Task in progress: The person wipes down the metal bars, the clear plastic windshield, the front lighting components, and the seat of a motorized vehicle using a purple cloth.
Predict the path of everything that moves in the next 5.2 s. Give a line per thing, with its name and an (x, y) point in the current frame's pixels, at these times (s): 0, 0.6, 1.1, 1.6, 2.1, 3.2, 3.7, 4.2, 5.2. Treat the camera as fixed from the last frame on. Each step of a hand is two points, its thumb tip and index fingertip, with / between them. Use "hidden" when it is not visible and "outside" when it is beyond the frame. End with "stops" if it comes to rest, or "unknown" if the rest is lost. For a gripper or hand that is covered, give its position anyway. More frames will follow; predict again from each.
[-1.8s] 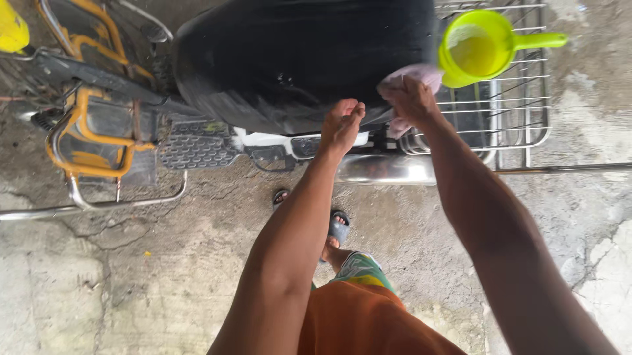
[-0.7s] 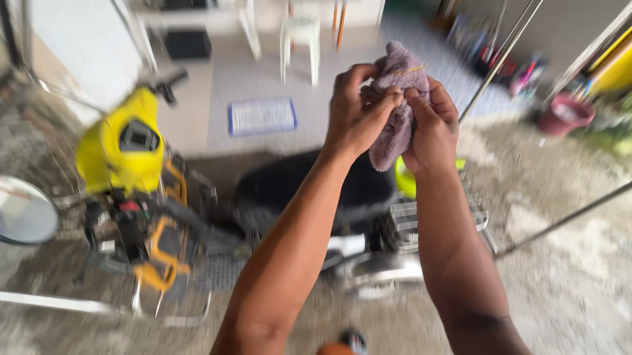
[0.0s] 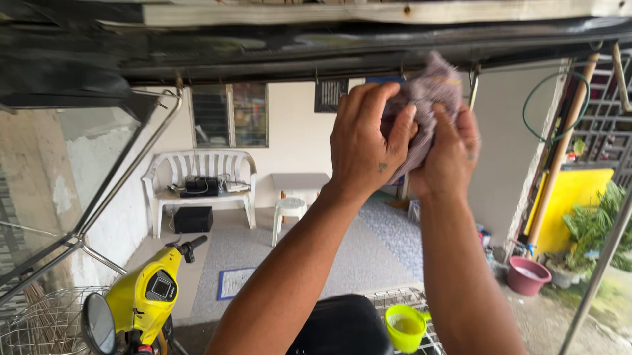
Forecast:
purple cloth: (425, 108) (345, 15) (405, 9) outside outside (539, 0) outside (602, 29) (579, 116)
left hand: (411, 110)/(394, 86) (317, 54)/(309, 37) (391, 49)/(389, 25) (441, 14)/outside (463, 14)/outside (498, 12)/outside unknown
right hand: (441, 105)/(442, 94) (358, 54)/(337, 36) (396, 59)/(394, 29) (497, 21)/outside (500, 18)/outside (540, 23)/(534, 4) outside (574, 10)/outside (557, 113)/(553, 103)

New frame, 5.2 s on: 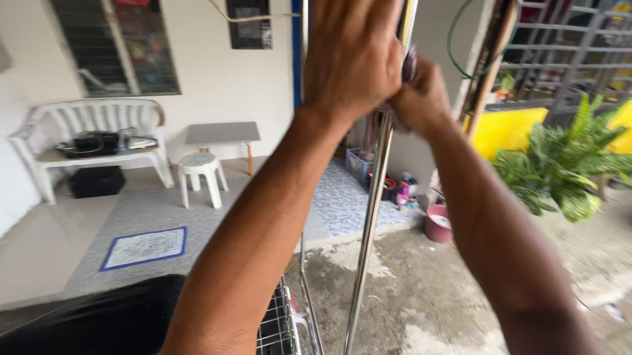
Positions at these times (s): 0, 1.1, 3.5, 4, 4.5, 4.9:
purple cloth: (405, 84) (355, 248) (384, 323) outside outside outside
left hand: (388, 34)/outside (376, 122)/(361, 131) (375, 327)/(368, 329) outside outside outside
right hand: (375, 80)/(378, 63) (359, 218)/(372, 204) (384, 316)/(383, 322) outside outside outside

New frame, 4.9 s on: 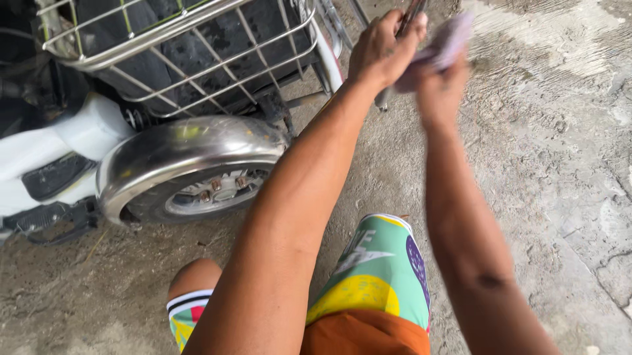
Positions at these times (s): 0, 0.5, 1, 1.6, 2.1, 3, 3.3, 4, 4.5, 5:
purple cloth: (439, 51) (416, 66) (401, 93) (411, 75) (360, 71) (322, 112) (315, 125) (259, 128) (213, 135) (142, 158)
left hand: (419, 22)/(407, 33) (417, 54)/(405, 23) (414, 45)/(402, 19) (401, 68)/(395, 28) (324, 117)/(316, 95) (292, 164)/(292, 141) (301, 172)/(298, 151) (279, 188)/(276, 180) (232, 191)/(226, 182) (166, 216)/(166, 213)
right hand: (426, 55)/(437, 33) (384, 85)/(400, 73) (379, 96)/(397, 70) (391, 82)/(403, 74) (363, 74)/(376, 66) (314, 117)/(315, 111) (324, 105)/(317, 108) (264, 141)/(261, 125) (211, 158)/(205, 142) (170, 169)/(161, 166)

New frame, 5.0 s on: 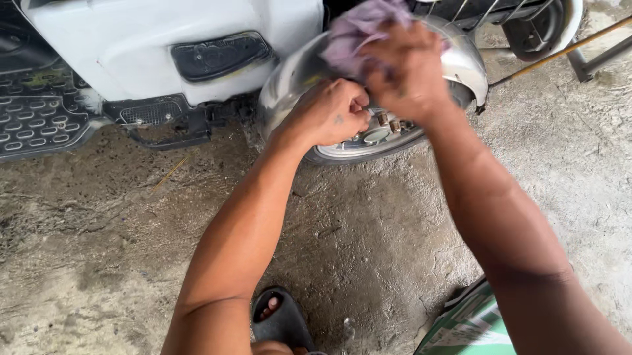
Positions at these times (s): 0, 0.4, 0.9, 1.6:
purple cloth: (365, 35) (365, 38) (355, 31) (381, 51)
left hand: (363, 116)/(353, 115) (336, 108)/(333, 105) (311, 55)/(306, 53) (337, 49)/(326, 52)
right hand: (390, 61)/(385, 52) (389, 57)/(396, 37) (387, 41)/(385, 33) (358, 81)/(360, 65)

